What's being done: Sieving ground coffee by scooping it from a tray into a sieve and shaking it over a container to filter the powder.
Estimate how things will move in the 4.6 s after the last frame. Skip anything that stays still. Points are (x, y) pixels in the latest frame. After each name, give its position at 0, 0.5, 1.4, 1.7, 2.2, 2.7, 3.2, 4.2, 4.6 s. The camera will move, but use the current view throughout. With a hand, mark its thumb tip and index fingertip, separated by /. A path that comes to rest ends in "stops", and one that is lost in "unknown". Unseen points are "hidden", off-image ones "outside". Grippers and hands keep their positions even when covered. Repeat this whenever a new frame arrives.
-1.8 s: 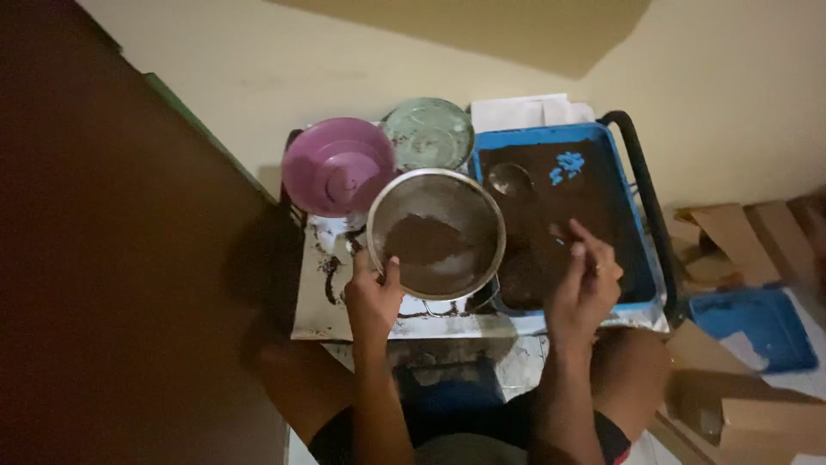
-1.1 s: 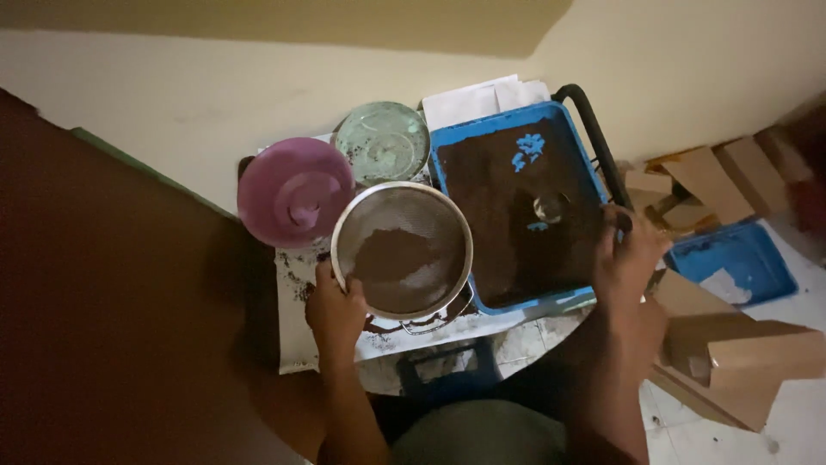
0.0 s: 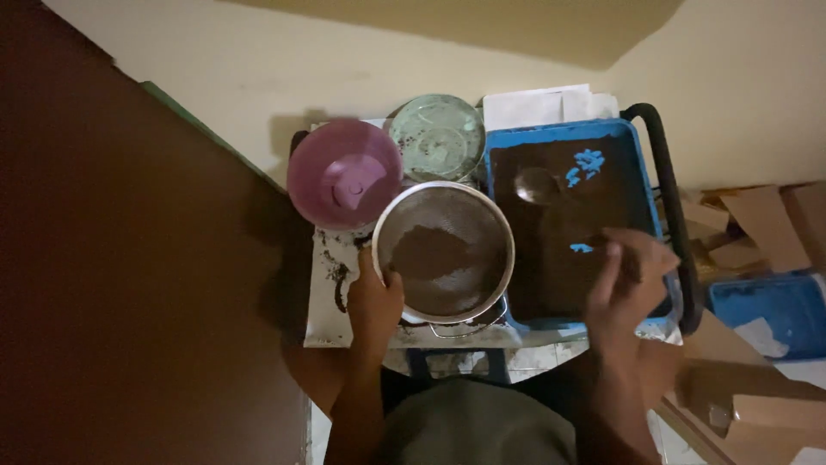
metal spoon: (568, 213) (646, 240) (547, 224) (474, 276) (458, 297) (448, 299) (438, 293) (469, 274) (450, 263)
right hand: (614, 246)/(610, 236) (666, 252)/(670, 240) (589, 255)/(578, 245) (511, 289)/(502, 283) (493, 321)/(472, 304) (478, 313)/(462, 301) (467, 307)/(457, 296) (490, 310)/(478, 289) (467, 288)/(457, 274)

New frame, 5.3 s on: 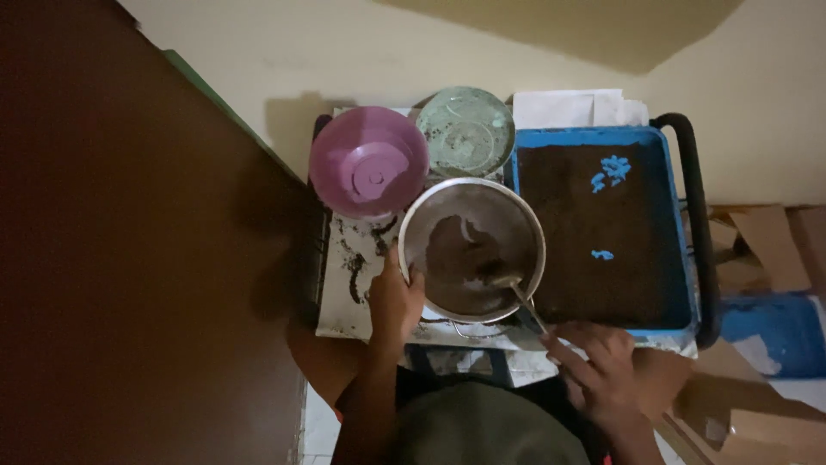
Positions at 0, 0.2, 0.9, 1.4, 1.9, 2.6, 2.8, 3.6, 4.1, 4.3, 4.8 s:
metal spoon: (528, 307) (491, 273) (482, 244) (485, 293) (473, 265) (463, 246) (473, 264) (467, 259) (497, 282) (470, 257) (516, 291)
right hand: (554, 361)/(544, 336) (514, 313)/(499, 300) (495, 286)/(490, 241) (510, 337)/(493, 303) (492, 295)/(471, 277) (486, 275)/(465, 256) (490, 290)/(476, 280) (480, 287)/(474, 276) (515, 309)/(507, 296) (486, 282)/(477, 273) (535, 330)/(532, 314)

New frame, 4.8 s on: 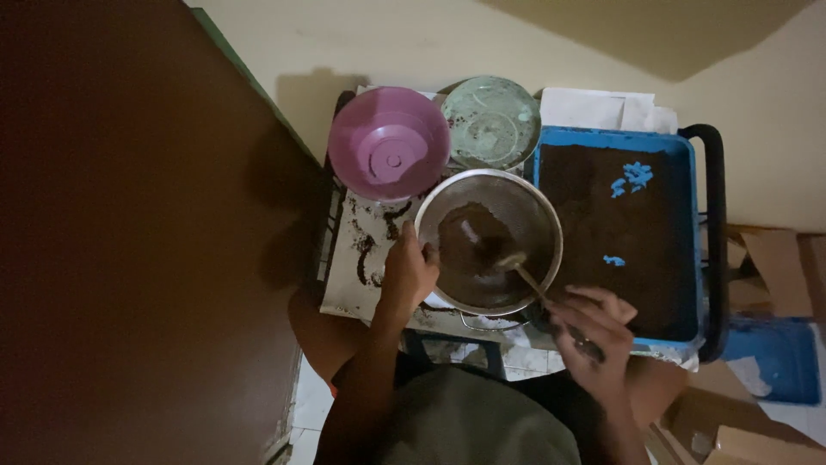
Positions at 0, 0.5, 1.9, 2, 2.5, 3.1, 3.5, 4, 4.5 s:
metal spoon: (534, 287) (489, 243) (541, 288) (537, 285) (499, 247) (502, 253) (507, 257) (499, 251) (525, 258)
right hand: (550, 327)/(549, 311) (502, 269)/(495, 260) (559, 331)/(557, 312) (556, 331)/(550, 311) (512, 279)/(505, 266) (518, 278)/(509, 272) (524, 286)/(513, 275) (510, 271)/(503, 264) (543, 279)/(530, 268)

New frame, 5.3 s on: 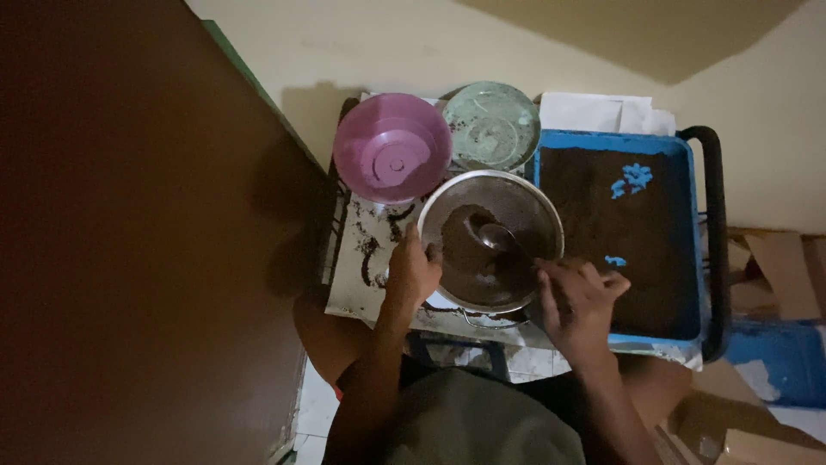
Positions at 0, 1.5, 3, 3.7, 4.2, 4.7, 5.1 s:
metal spoon: (523, 254) (514, 249) (511, 267) (502, 249) (509, 266) (512, 262) (505, 253)
right hand: (545, 272)/(537, 261) (537, 258)/(532, 255) (533, 292)/(517, 283) (514, 267)/(505, 255) (518, 286)/(509, 276) (530, 279)/(522, 267) (520, 281)/(509, 268)

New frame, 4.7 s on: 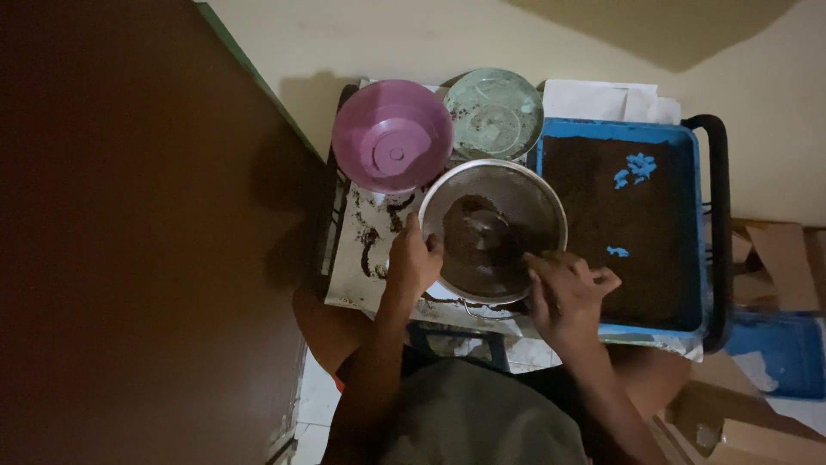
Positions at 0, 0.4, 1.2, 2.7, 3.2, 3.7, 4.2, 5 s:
metal spoon: (515, 251) (508, 242) (552, 228) (502, 245) (535, 220) (512, 238) (531, 226) (488, 239)
right hand: (533, 268)/(525, 256) (523, 270)/(512, 257) (581, 254)/(575, 242) (523, 277)/(506, 258) (542, 266)/(538, 232) (530, 274)/(516, 253) (542, 259)/(534, 236) (508, 265)/(494, 246)

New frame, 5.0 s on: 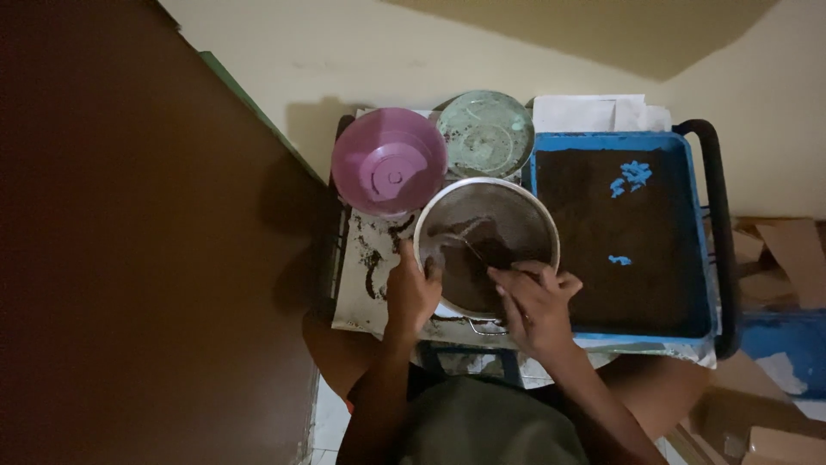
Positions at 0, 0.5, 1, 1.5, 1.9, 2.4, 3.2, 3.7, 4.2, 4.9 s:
metal spoon: (480, 260) (490, 262) (542, 248) (541, 255) (515, 262) (507, 253) (501, 240) (520, 235) (531, 251) (540, 247)
left hand: (427, 260)/(414, 245) (429, 259)/(417, 248) (389, 339)/(407, 369) unknown
right hand: (501, 284)/(486, 266) (510, 290)/(498, 277) (565, 275)/(552, 260) (564, 280)/(553, 266) (533, 284)/(521, 269) (530, 273)/(516, 255) (526, 253)/(513, 241) (546, 255)/(534, 246) (556, 270)/(546, 259) (555, 275)/(547, 269)

